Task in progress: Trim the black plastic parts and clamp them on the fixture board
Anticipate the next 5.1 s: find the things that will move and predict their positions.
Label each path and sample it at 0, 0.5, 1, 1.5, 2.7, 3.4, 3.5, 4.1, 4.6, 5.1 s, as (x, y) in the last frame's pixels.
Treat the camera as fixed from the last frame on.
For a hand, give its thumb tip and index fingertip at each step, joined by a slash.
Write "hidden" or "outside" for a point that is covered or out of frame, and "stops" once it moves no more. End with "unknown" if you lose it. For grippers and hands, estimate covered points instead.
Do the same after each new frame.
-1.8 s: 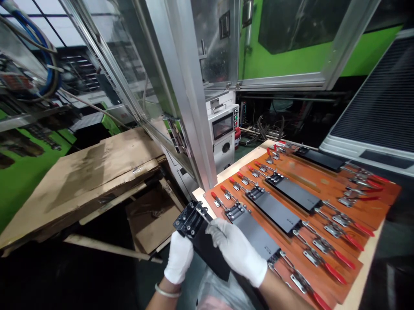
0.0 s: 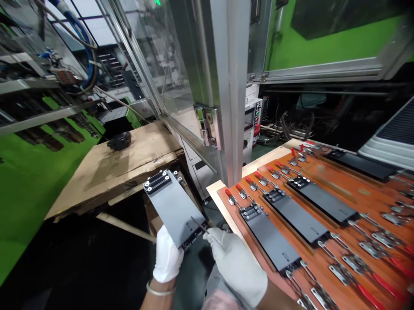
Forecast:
black plastic part: (176, 209) (171, 209) (172, 207) (174, 203) (199, 215) (204, 215) (204, 214) (207, 213) (209, 216) (213, 216)
thin metal trimming tool: (201, 226) (198, 226) (196, 235) hidden (228, 234) (230, 237) (229, 234) (223, 233) (221, 237) (216, 243)
left hand: (183, 226)/(192, 219) (179, 225)/(187, 220) (183, 223)/(190, 221) (188, 216)/(194, 219) (202, 232)/(204, 236) (205, 234)/(205, 237) (204, 233)/(205, 235) (208, 236)/(212, 225) (213, 238)/(215, 231) (214, 238)/(218, 237)
right hand: (209, 234)/(205, 243) (206, 234)/(201, 242) (202, 241)/(198, 251) (199, 250)/(196, 260) (237, 238)/(227, 246) (237, 234)/(227, 241) (239, 234)/(228, 241) (233, 237)/(223, 242) (240, 241)/(225, 244) (236, 244)/(221, 247)

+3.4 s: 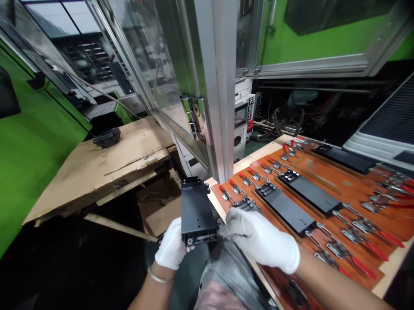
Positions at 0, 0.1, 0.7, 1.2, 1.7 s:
black plastic part: (197, 212) (198, 211) (201, 209) (203, 213) (206, 213)
thin metal trimming tool: (223, 232) (222, 229) (216, 229) (214, 233) (209, 239)
left hand: (198, 231)/(199, 233) (197, 230)/(199, 231) (201, 233)/(206, 222) (206, 234)/(209, 227) (207, 234)/(212, 233)
right hand: (229, 230)/(220, 237) (232, 230)/(221, 237) (226, 233)/(216, 238) (233, 236)/(218, 240) (229, 239)/(214, 243)

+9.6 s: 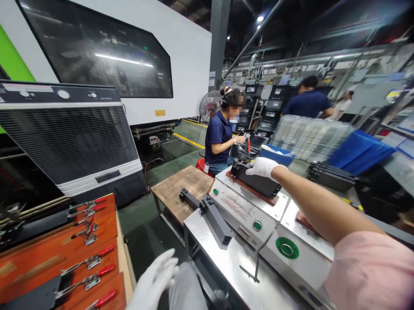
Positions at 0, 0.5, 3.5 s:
right hand: (247, 172)/(250, 171) (258, 226)/(257, 230) unknown

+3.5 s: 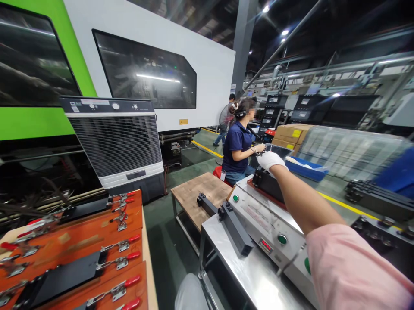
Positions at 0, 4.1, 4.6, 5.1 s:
black plastic part: hidden (77, 245) (84, 240) (84, 240)

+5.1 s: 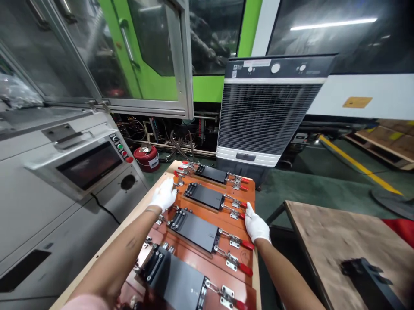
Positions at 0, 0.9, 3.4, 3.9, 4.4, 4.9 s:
black plastic part: (195, 229) (195, 229) (195, 229) (193, 236) (191, 248) outside
right hand: (247, 211)/(248, 204) (247, 212)/(249, 205) (253, 246)/(251, 258) (256, 266)/(251, 274) (245, 308)/(239, 299) unknown

